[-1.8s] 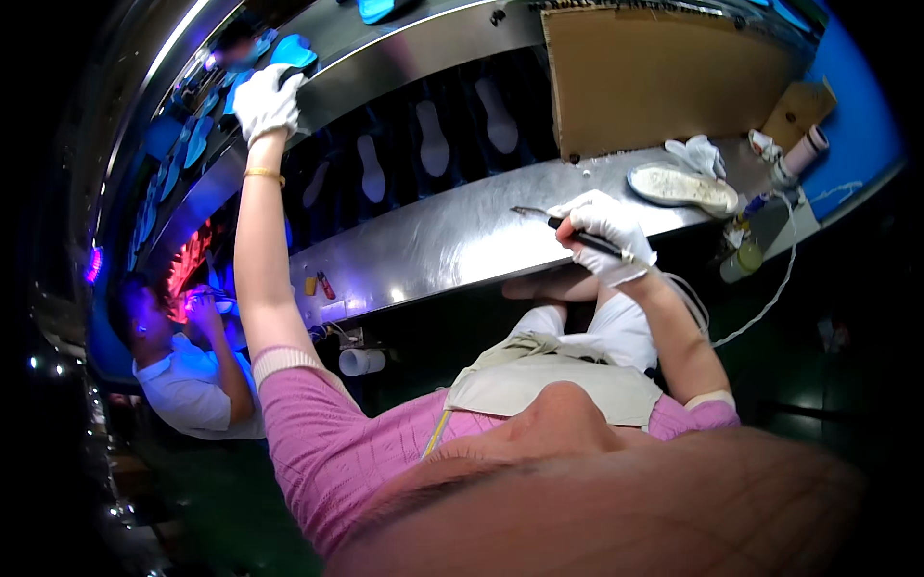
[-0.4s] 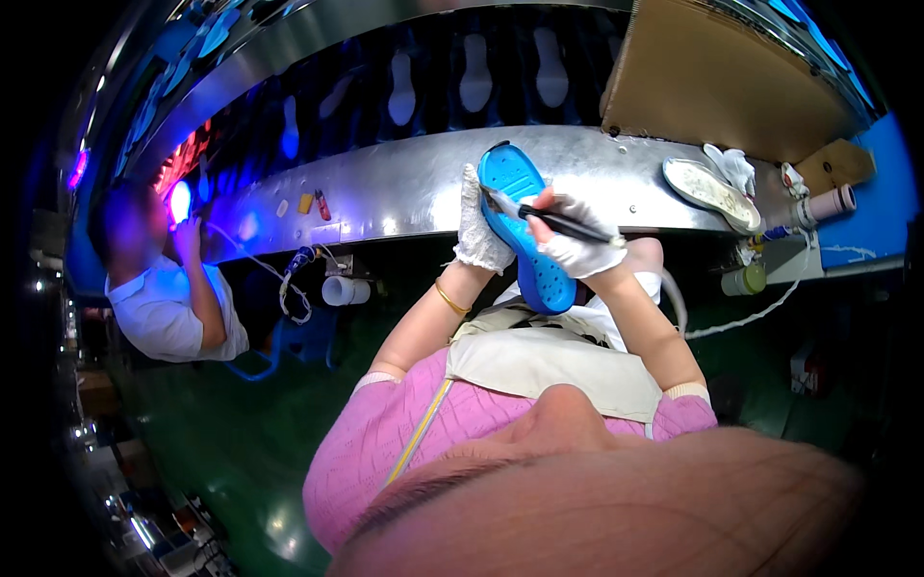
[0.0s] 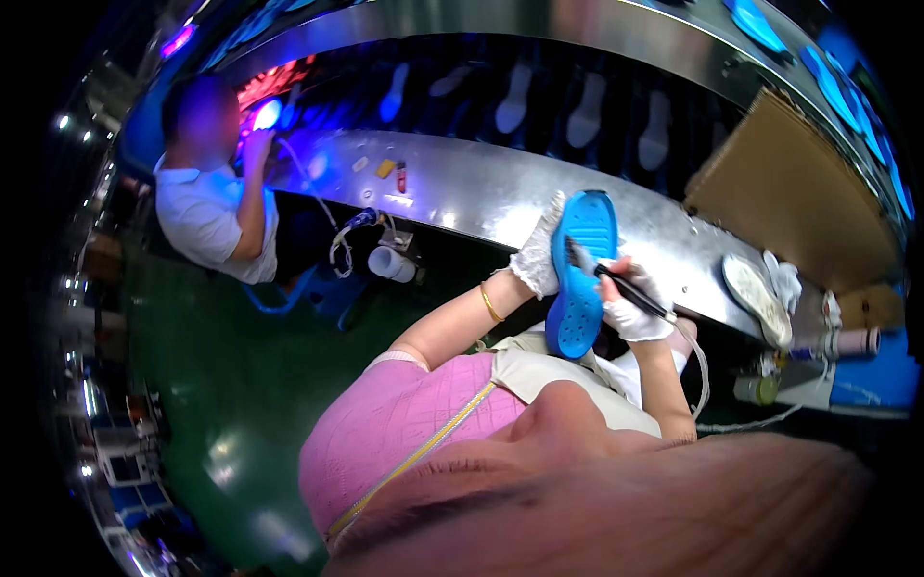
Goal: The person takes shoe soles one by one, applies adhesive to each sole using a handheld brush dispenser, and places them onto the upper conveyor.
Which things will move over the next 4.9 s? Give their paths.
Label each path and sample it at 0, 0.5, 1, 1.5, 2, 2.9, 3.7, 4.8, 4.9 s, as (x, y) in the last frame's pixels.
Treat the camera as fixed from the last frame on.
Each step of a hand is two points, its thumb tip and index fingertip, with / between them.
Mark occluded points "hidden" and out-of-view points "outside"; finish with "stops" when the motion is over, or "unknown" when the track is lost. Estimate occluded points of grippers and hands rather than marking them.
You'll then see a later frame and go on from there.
black adhesive brush dispenser with hose: (621, 283) (632, 305) (625, 293) (628, 284) (626, 289) (671, 268) (635, 290) (632, 309) (630, 301)
blue shoe sole: (582, 274) (588, 275) (573, 196) (594, 184) (621, 212) (568, 183) (607, 251) (629, 209) (623, 194)
left hand: (556, 194)/(606, 216) (565, 239)/(604, 262) (525, 177)/(614, 187) (532, 180)/(625, 176) (631, 186)/(631, 207) (545, 129)/(604, 157) (590, 201)/(632, 221) (578, 194)/(635, 210) (567, 188)/(628, 201)
right hand: (600, 281)/(611, 274) (614, 302)/(619, 297) (600, 295)/(607, 283) (612, 286)/(620, 280) (611, 293)/(612, 285) (653, 270)/(664, 262) (622, 280)/(636, 269) (616, 298)/(626, 288) (609, 295)/(615, 284)

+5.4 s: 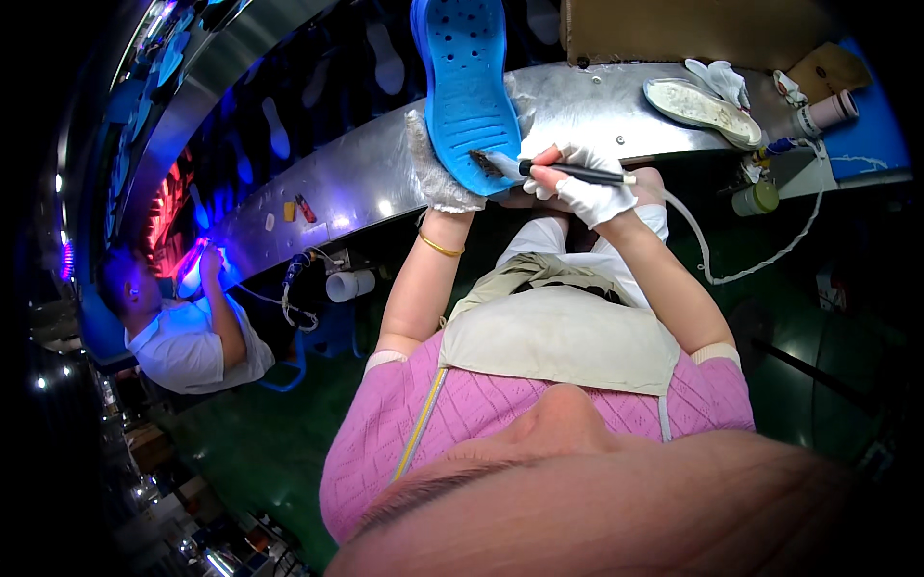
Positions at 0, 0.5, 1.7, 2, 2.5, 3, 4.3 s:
black adhesive brush dispenser with hose: (560, 170) (555, 209) (564, 150) (586, 132) (567, 160) (605, 128) (593, 141)
blue shoe sole: (468, 92) (453, 84) (543, 120) (539, 116) (510, 118) (499, 113) hidden
left hand: (415, 114)/(479, 80) (390, 95)/(473, 58) (496, 82)/(520, 96) (497, 88)/(536, 102) (456, 101)/(521, 106) (445, 106)/(503, 98) outside
right hand: (533, 179)/(532, 171) (532, 214)/(533, 204) (553, 173)/(551, 157) (569, 143)/(574, 131) (551, 165)/(557, 150) (591, 137)/(586, 129) (574, 142)/(580, 129)

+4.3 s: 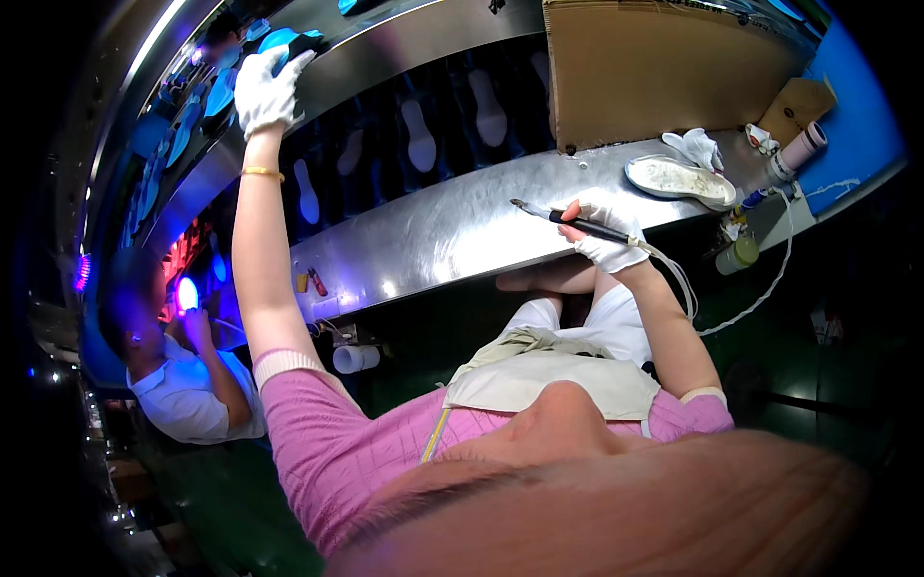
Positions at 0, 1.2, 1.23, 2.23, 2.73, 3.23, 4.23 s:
black adhesive brush dispenser with hose: (580, 224) (537, 223) (533, 227) (554, 286) (543, 271) (536, 263) (545, 253)
blue shoe sole: (284, 46) (511, 267) (514, 266) (502, 267) (445, 210) (432, 199) (497, 207)
left hand: (304, 54)/(278, 50) (440, 226)/(497, 206) (442, 225)/(500, 207) (458, 246)/(515, 243) (386, 222)/(466, 167) (368, 231)/(458, 161) (493, 164)/(506, 186)
right hand: (565, 225)/(569, 214) (509, 235)/(516, 221) (506, 242)/(512, 228) (538, 290)/(540, 281) (520, 277)/(522, 269) (527, 268)/(530, 259) (534, 260)/(531, 249)

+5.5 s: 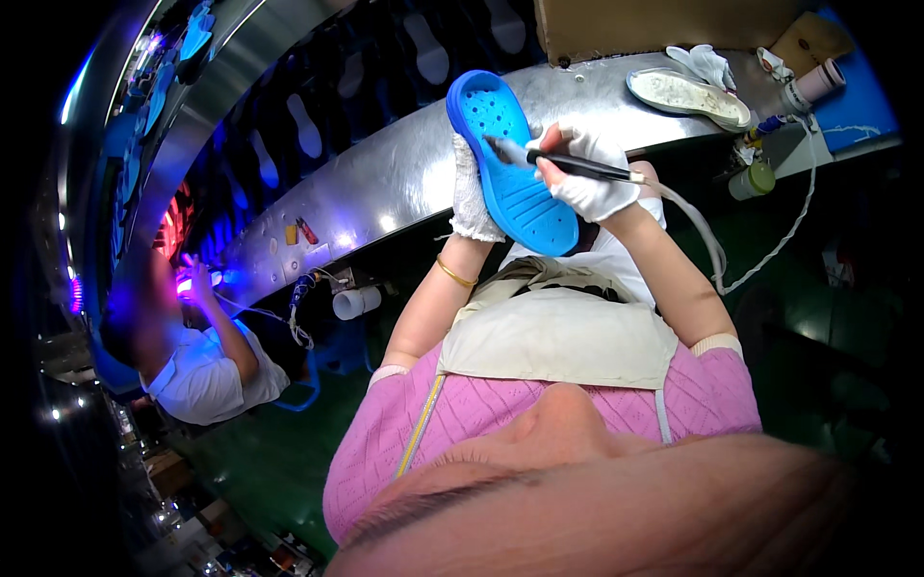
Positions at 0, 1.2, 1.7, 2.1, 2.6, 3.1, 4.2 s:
black adhesive brush dispenser with hose: (569, 163) (561, 184) (539, 197) (551, 191) (544, 186) (540, 180) (539, 189)
blue shoe sole: (508, 164) (483, 116) (462, 100) (457, 97) (470, 94) (510, 120) (480, 109)
left hand: (453, 137)/(511, 121) (421, 136)/(490, 109) (408, 129)/(472, 90) (392, 119)/(468, 80) (399, 96)/(462, 81) (454, 92)/(490, 104) (424, 112)/(484, 99)
right hand: (534, 174)/(539, 147) (537, 193)/(537, 177) (519, 198)/(518, 194) (527, 205)/(528, 194) (522, 197)/(523, 184) (527, 204)/(523, 193) (512, 196)/(511, 188)

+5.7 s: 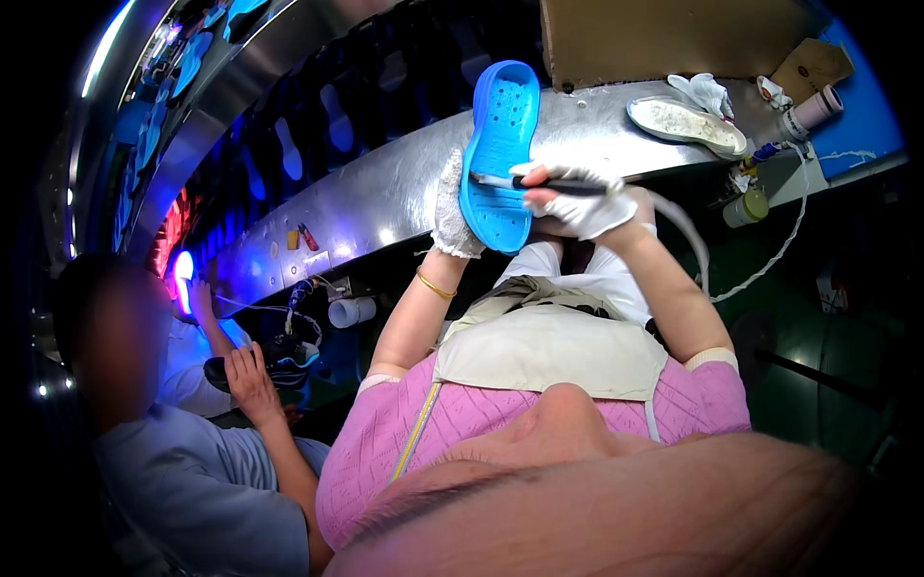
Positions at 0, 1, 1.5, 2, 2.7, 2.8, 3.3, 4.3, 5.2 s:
black adhesive brush dispenser with hose: (552, 183) (557, 172) (532, 130) (550, 184) (610, 146) (602, 149) (599, 154) (525, 154) (560, 222)
blue shoe sole: (500, 156) (472, 131) (490, 149) (455, 113) hidden hidden hidden hidden hidden
blue shoe sole: hidden hidden hidden hidden hidden outside (217, 58) (506, 206) (502, 225)
left hand: (447, 158)/(498, 146) (415, 140)/(478, 123) (449, 159)/(489, 142) (394, 121)/(474, 97) outside outside (116, 129)/(140, 96) (425, 171)/(493, 145) (437, 199)/(509, 193)
right hand: (531, 193)/(533, 173) (550, 190)/(546, 183) (507, 132)/(514, 126) (533, 186)/(537, 176) (587, 152)/(596, 133) (581, 158)/(590, 138) (579, 156)/(589, 142) (499, 160)/(506, 146) (538, 232)/(544, 220)

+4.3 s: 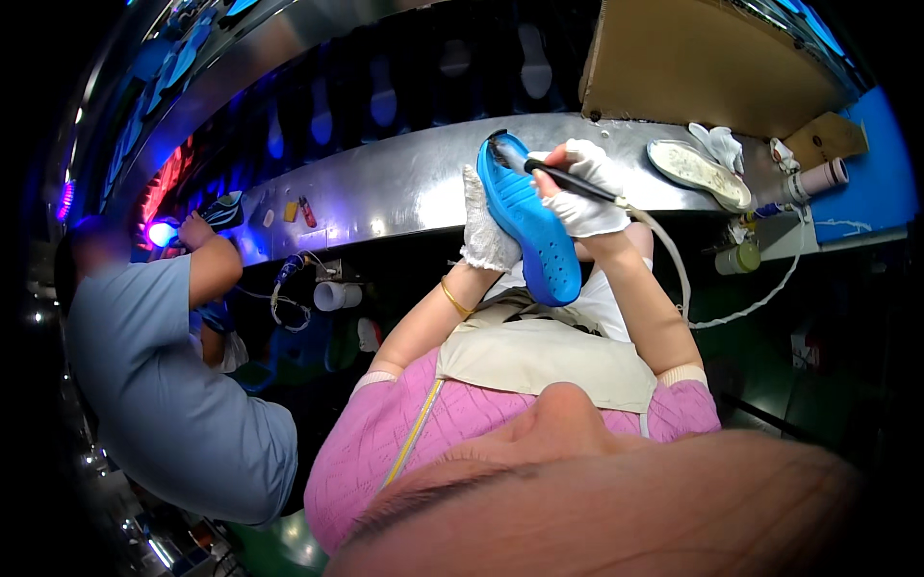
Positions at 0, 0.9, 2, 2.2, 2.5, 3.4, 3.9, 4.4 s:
black adhesive brush dispenser with hose: (563, 176) (579, 245) (556, 231) (576, 207) (566, 219) (559, 203) (576, 209) (570, 194)
blue shoe sole: (528, 219) (521, 236) (468, 152) (475, 149) (471, 139) (519, 154) stops
left hand: (459, 169)/(527, 158) (466, 200)/(530, 206) (402, 160)/(496, 118) (412, 161)/(507, 123) (408, 158)/(504, 113) (527, 116)/(533, 133) (510, 110)/(533, 138) (503, 106)/(540, 136)
right hand: (537, 176)/(548, 165) (557, 250)/(564, 240) (542, 227)/(541, 224) (574, 201)/(571, 202) (554, 216)/(551, 214) (547, 222)/(547, 215) (567, 228)/(565, 217) (557, 201)/(557, 190)

